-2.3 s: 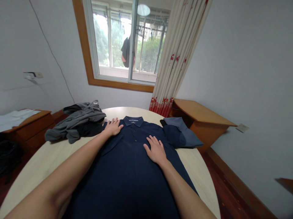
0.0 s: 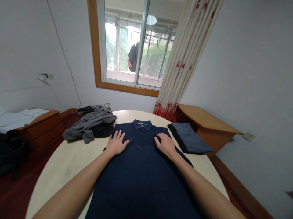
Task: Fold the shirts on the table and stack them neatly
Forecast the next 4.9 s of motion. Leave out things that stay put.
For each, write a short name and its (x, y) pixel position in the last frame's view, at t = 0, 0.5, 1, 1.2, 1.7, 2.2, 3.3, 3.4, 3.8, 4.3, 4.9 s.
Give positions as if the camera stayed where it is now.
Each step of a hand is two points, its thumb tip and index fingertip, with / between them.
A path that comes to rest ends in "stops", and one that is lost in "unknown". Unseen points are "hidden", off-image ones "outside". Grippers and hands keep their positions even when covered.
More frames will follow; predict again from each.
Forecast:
navy blue collared shirt: (143, 165) (141, 161) (141, 161) (141, 161) (141, 161) (141, 161) (141, 161) (142, 163) (138, 169) (147, 168) (153, 174)
left hand: (129, 140)/(124, 133) (129, 139)/(124, 132) (130, 128)/(126, 123) (130, 126)/(126, 121) (129, 139)/(125, 132) (123, 171)/(122, 155) (96, 211)/(98, 190) (91, 218)/(96, 199) outside/(86, 201) outside outside
right hand: (155, 137)/(157, 139) (157, 136)/(162, 132) unknown

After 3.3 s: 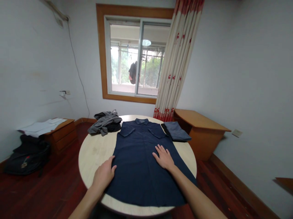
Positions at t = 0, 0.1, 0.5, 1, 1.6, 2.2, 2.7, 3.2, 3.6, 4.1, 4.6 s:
navy blue collared shirt: (143, 155) (143, 156) (140, 159) (146, 157) (150, 159) (149, 152) (146, 150) (147, 149) stops
left hand: (114, 165)/(114, 157) (112, 168)/(113, 161) (106, 171)/(108, 160) (143, 183)/(149, 177) (145, 194)/(151, 189) (133, 129)/(131, 127) (130, 122)/(130, 124) (138, 122)/(136, 122) (137, 126)/(134, 123) (136, 123)/(134, 120) (134, 121)/(133, 119)
right hand: (153, 153)/(156, 147) (152, 153)/(155, 147) (148, 146)/(153, 148) (147, 143)/(147, 145) (136, 152)/(133, 149) (134, 149)/(132, 146) (132, 147)/(130, 143) (134, 140)/(132, 144) (142, 139)/(142, 135) (141, 133)/(143, 130) (141, 132)/(143, 129)

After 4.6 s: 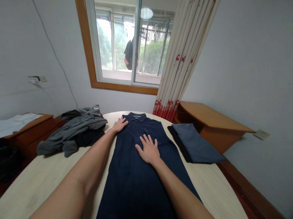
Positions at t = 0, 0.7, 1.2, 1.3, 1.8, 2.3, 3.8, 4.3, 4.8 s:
navy blue collared shirt: (143, 156) (143, 156) (143, 156) (143, 156) (147, 162) (149, 160) stops
left hand: (128, 122)/(126, 118) (116, 188)/(121, 164) outside outside outside (122, 208)/(125, 187) (138, 200)/(144, 185) (124, 194)/(133, 181) (117, 174)/(121, 160)
right hand: (136, 144)/(140, 137) (132, 194)/(133, 174) outside/(120, 209) outside outside (122, 218)/(118, 213) (118, 122)/(123, 119) (117, 145)/(119, 137) outside

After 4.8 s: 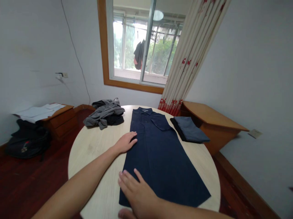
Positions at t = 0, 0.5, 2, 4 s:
navy blue collared shirt: (153, 147) (153, 147) (148, 151) (148, 144)
left hand: (137, 140)/(137, 135) (141, 151)/(141, 140) (160, 171)/(163, 168) (146, 147)/(143, 137)
right hand: (117, 213)/(115, 181) (186, 164)/(188, 158) (165, 128)/(164, 129) (154, 112)/(154, 113)

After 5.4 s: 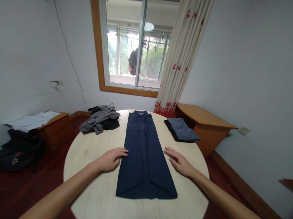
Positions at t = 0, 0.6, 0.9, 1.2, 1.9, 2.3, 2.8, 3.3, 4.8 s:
navy blue collared shirt: (143, 148) (144, 150) (142, 159) (141, 133) (140, 139) (140, 165) (140, 158) (139, 143) (139, 143)
left hand: (120, 160)/(129, 156) (126, 162)/(131, 164) (126, 164)/(129, 167) unknown
right hand: (167, 159)/(163, 151) (162, 162)/(161, 162) (168, 168)/(166, 170) (159, 128)/(159, 131) (157, 154)/(160, 152) (160, 154)/(160, 153) (153, 132)/(151, 129) (144, 140)/(143, 133) (147, 132)/(151, 128)

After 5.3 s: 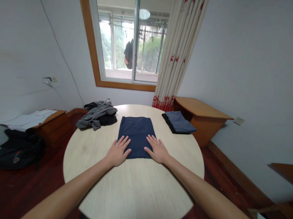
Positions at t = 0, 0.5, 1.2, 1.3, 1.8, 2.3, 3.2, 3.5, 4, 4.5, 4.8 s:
navy blue collared shirt: (136, 137) (136, 137) (138, 139) (138, 132) (135, 135) (136, 137) (138, 149) (138, 149) stops
left hand: (131, 149)/(131, 140) (114, 155)/(122, 145) (119, 138)/(122, 139) (122, 125)/(121, 128) (120, 144)/(119, 136) (118, 146)/(117, 141) (121, 135)/(119, 133) (122, 135)/(122, 133) (120, 134)/(122, 132) (121, 133)/(120, 132) (122, 133)/(119, 133)
right hand: (144, 148)/(146, 138) (159, 153)/(154, 144) (162, 138)/(159, 141) (158, 125)/(155, 128) (152, 138)/(154, 136) (156, 144)/(158, 143) (151, 132)/(151, 131) (150, 133)/(150, 131) (152, 130)/(150, 132) stops

